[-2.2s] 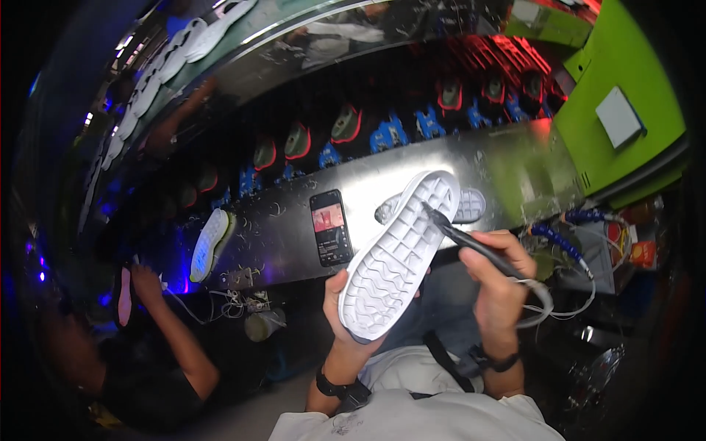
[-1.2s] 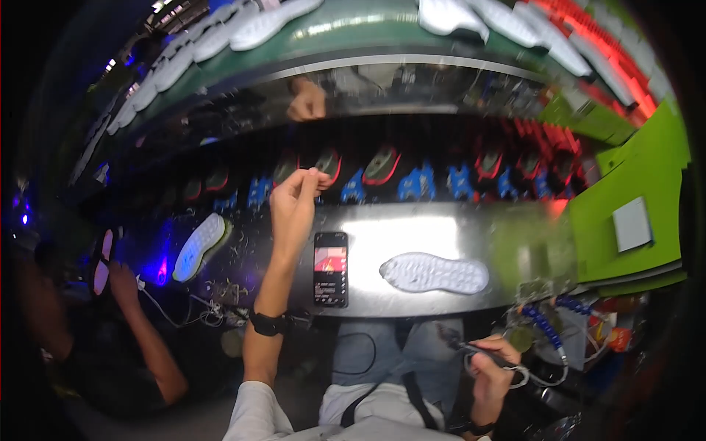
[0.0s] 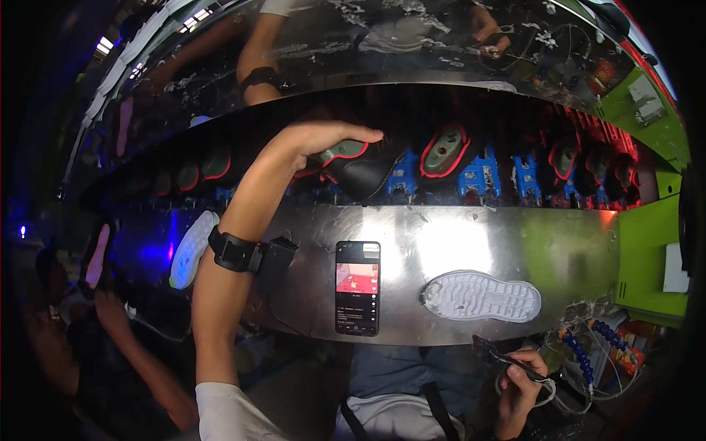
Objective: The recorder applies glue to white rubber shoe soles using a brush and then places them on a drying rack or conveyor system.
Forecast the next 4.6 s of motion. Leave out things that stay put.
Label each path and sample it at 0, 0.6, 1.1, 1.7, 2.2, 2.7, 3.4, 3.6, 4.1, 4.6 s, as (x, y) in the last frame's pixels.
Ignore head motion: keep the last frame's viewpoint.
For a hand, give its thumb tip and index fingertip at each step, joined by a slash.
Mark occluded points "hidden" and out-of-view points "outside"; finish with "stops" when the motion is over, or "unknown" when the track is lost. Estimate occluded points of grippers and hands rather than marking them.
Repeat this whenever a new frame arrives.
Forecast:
black glue brush with tube: (510, 361) (516, 359) (516, 364) (509, 366) (518, 355) (502, 367) (514, 406) (496, 408) outside outside
white rubber sole: outside outside outside outside outside outside (356, 314) (398, 384) (365, 372) (458, 370)
black shoe upper with red trim: (355, 163) (376, 149) (376, 145) (395, 144) (419, 144) stops
left hand: (380, 136)/(366, 143) (391, 165)/(370, 117) (393, 162)/(373, 118) (414, 159)/(384, 117) (257, 166)/(275, 163) outside (392, 402)/(390, 349) (404, 436)/(413, 397) (340, 421)/(383, 405) (438, 390)/(485, 392)
right hand: (514, 368)/(515, 356) (517, 364)/(520, 354) (515, 369)/(519, 359) (508, 369)/(511, 359) (524, 363)/(525, 350) (507, 373)/(512, 357) (512, 415)/(521, 398) (486, 417)/(500, 400) outside outside

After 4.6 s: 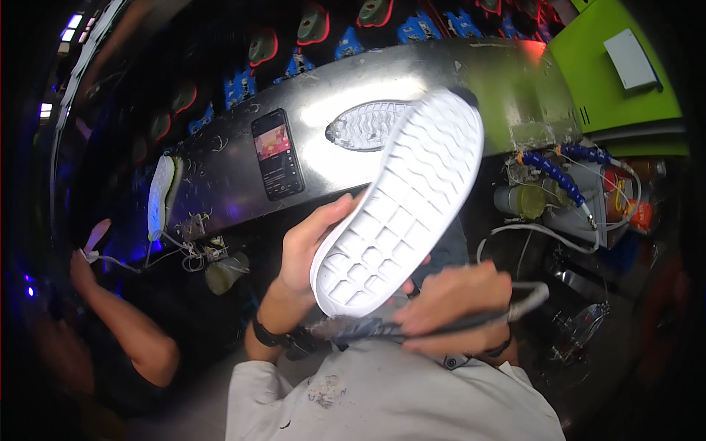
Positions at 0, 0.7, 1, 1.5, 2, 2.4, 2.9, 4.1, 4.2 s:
black glue brush with tube: (414, 326) (409, 205) (344, 288) (386, 314) (458, 289) (406, 309) (391, 237) (495, 212) (494, 216)
white rubber sole: (399, 205) (331, 227) (325, 230) (362, 199) (397, 215) (415, 183) (356, 164) hidden hidden
white rubber sole: outside outside outside outside outside outside outside (186, 32) (208, 78)
left hand: (344, 197)/(414, 203) (282, 260)/(331, 208) (278, 271)/(316, 229) (268, 213)/(355, 176) (262, 223)/(356, 189) (260, 235)/(348, 188) (272, 200)/(338, 158) (222, 64)/(184, 62) (267, 109)/(238, 88)
right hand: (408, 341)/(406, 322) (392, 210)/(403, 182) (339, 273)/(333, 255) (381, 327)/(379, 305) (444, 309)/(443, 289) (390, 351)/(386, 326) (394, 220)/(401, 202) (501, 230)/(506, 200) (501, 233)/(504, 203)

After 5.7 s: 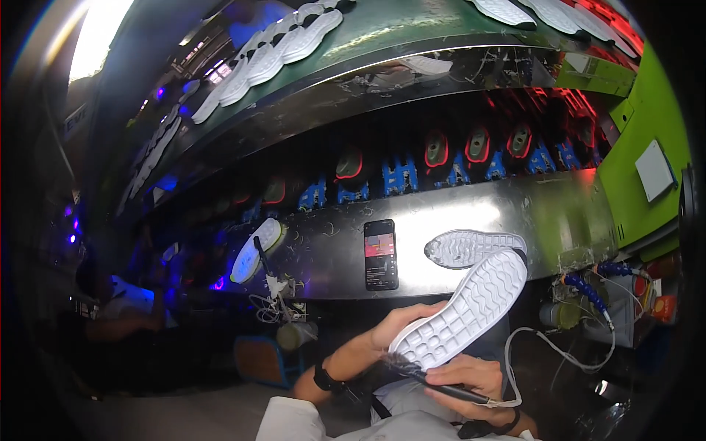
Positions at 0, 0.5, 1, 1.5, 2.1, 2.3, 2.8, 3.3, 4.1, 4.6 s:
black glue brush with tube: (439, 383) (452, 357) (463, 299) (468, 282) (456, 315) (449, 326) (483, 314) (468, 333) (475, 363) (434, 406)
white rubber sole: (461, 311) (363, 312) (363, 290) (365, 300) (408, 343) (421, 350) (427, 335) (422, 331) (472, 295) (482, 322)
left hand: (432, 306)/(461, 309) (337, 317)/(380, 299) (367, 312)/(343, 298) (392, 310)/(346, 304) (376, 338)/(419, 328) (376, 342)/(412, 325) (383, 337)/(436, 324) (370, 337)/(407, 322) (381, 297)/(433, 288) (252, 167)/(271, 166)
right hand: (438, 388)/(437, 373) (457, 369)/(464, 354) (465, 305)/(468, 293) (471, 288)/(470, 277) (450, 320)/(454, 303) (435, 321)/(441, 305) (469, 316)/(477, 300) (445, 351)/(450, 334) (459, 379)/(466, 353) (420, 414)/(419, 397)

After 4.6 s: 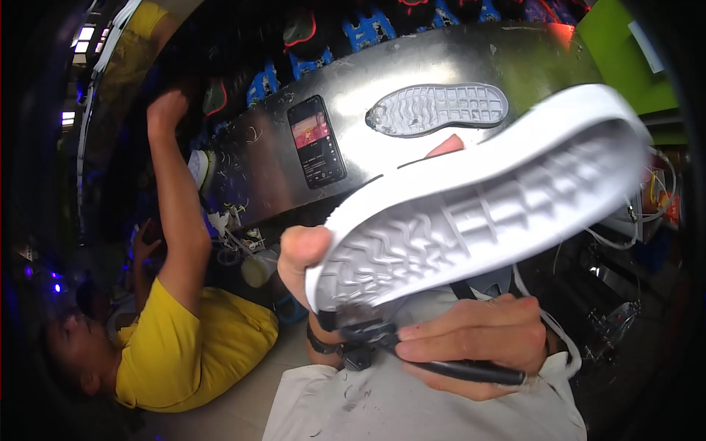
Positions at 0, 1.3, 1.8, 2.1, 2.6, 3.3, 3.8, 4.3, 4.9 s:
black glue brush with tube: (430, 355) (512, 304) (528, 212) (526, 198) (520, 202) (408, 327) (404, 337) (454, 214) (397, 326)
white rubber sole: (474, 204) outside hidden hidden hidden hidden hidden hidden hidden
white rubber sole: hidden hidden hidden hidden (402, 202) (385, 187) (414, 206) (371, 230) (377, 207)
left hand: (153, 101)/(169, 89) outside unknown
right hand: (413, 365)/(403, 349) (530, 326)/(541, 297) (519, 231)/(527, 202) (530, 213)/(538, 186) (512, 218)/(522, 193) (399, 329)/(394, 310) (397, 344)/(384, 337) (439, 222)/(446, 191) (393, 334)/(387, 321)

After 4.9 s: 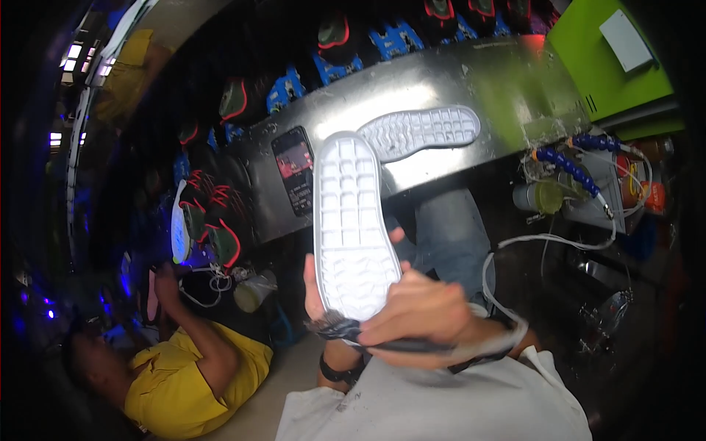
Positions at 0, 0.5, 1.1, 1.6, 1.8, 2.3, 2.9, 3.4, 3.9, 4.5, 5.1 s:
black glue brush with tube: (381, 340) (422, 369) (450, 370) (411, 329) (448, 339) (429, 199) (591, 161) (508, 119) (491, 115) (540, 202) (371, 275)
white rubber sole: (353, 234) (403, 219) (454, 212) (425, 185) (420, 171) (364, 190) (359, 233) outside hidden hidden hidden
white rubber sole: hidden hidden hidden hidden hidden hidden hidden hidden hidden (359, 113) (366, 255)
left hand: (299, 252)/(349, 209) (307, 237)/(379, 205) (282, 246)/(370, 198) (293, 231)/(372, 178) (299, 225)/(383, 171) (289, 235)/(343, 175) (277, 253)/(340, 221) (201, 32)/outside outside (381, 198)/(373, 139) (340, 292)/(369, 272)
right hand: (378, 347)/(370, 336) (417, 378)/(404, 368) (455, 368)/(444, 361) (395, 345)/(384, 318) (436, 362)/(431, 328) (400, 205)/(407, 182) (529, 243)/(561, 114) (473, 130)/(497, 108) (471, 131)/(480, 106) (533, 211)/(537, 190) (364, 277)/(362, 258)

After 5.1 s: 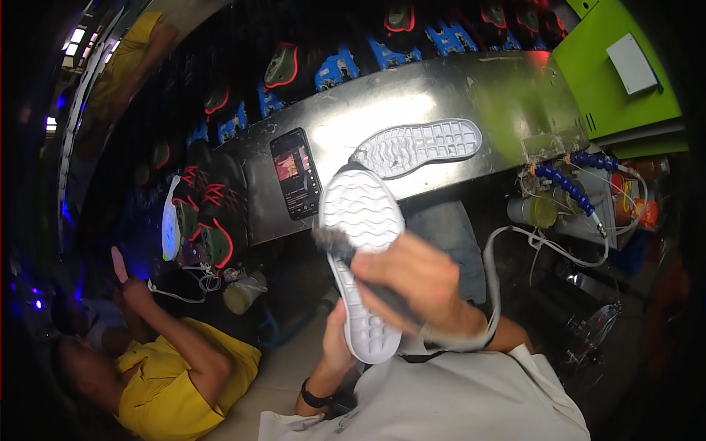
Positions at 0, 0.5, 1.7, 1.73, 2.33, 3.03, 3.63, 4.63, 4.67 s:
black glue brush with tube: (375, 282) (405, 333) (386, 286) (401, 265) (439, 316) (455, 327) (435, 273) (495, 193) (502, 191)
white rubber sole: (362, 262) (391, 225) (345, 266) (348, 265) (420, 216) (456, 212) (391, 174) hidden hidden
left hand: (336, 299)/(364, 280) (334, 236)/(398, 217) (302, 296)/(337, 264) (304, 294)/(340, 260) (298, 236)/(378, 190) (285, 276)/(417, 174) (312, 214)/(362, 147) unknown
right hand: (367, 284)/(367, 265) (402, 339)/(398, 324) (377, 296)/(373, 275) (378, 294)/(376, 272) (426, 335)/(425, 307) (428, 359)/(423, 331) (430, 259)/(429, 241) (496, 202)/(495, 187) (499, 202)/(499, 184)

